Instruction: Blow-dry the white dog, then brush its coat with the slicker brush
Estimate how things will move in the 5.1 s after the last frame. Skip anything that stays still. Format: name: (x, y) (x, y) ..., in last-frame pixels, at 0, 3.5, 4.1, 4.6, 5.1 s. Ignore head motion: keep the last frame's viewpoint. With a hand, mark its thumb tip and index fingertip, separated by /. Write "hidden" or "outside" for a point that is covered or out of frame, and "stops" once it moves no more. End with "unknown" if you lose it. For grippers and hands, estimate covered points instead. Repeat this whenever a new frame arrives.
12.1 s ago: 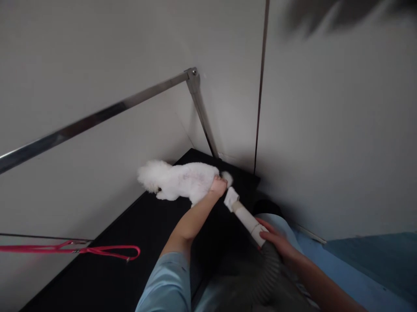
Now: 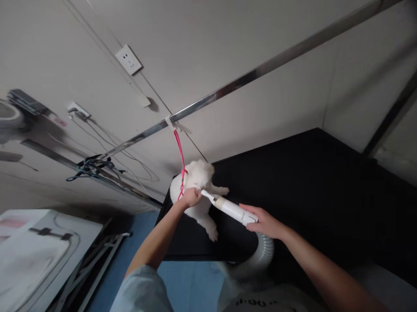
white blow-dryer nozzle with gray hose: (231, 209) (390, 286) (372, 273) (367, 265) (372, 261)
small white dog: (194, 186) (312, 172) (321, 177) (322, 175) (324, 173)
left hand: (205, 192)/(199, 201) (325, 214)/(323, 216) (302, 206)/(305, 206) unknown
right hand: (248, 226)/(238, 204) outside outside/(396, 292) outside/(391, 283) outside/(392, 278)

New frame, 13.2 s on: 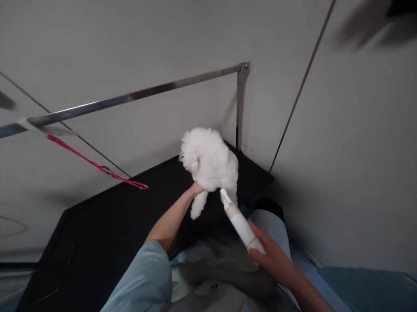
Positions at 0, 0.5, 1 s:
white blow-dryer nozzle with gray hose: (240, 224) (220, 228) (219, 227)
right hand: (252, 247)/(247, 220) (232, 245)/(229, 221) (230, 251)/(222, 226)

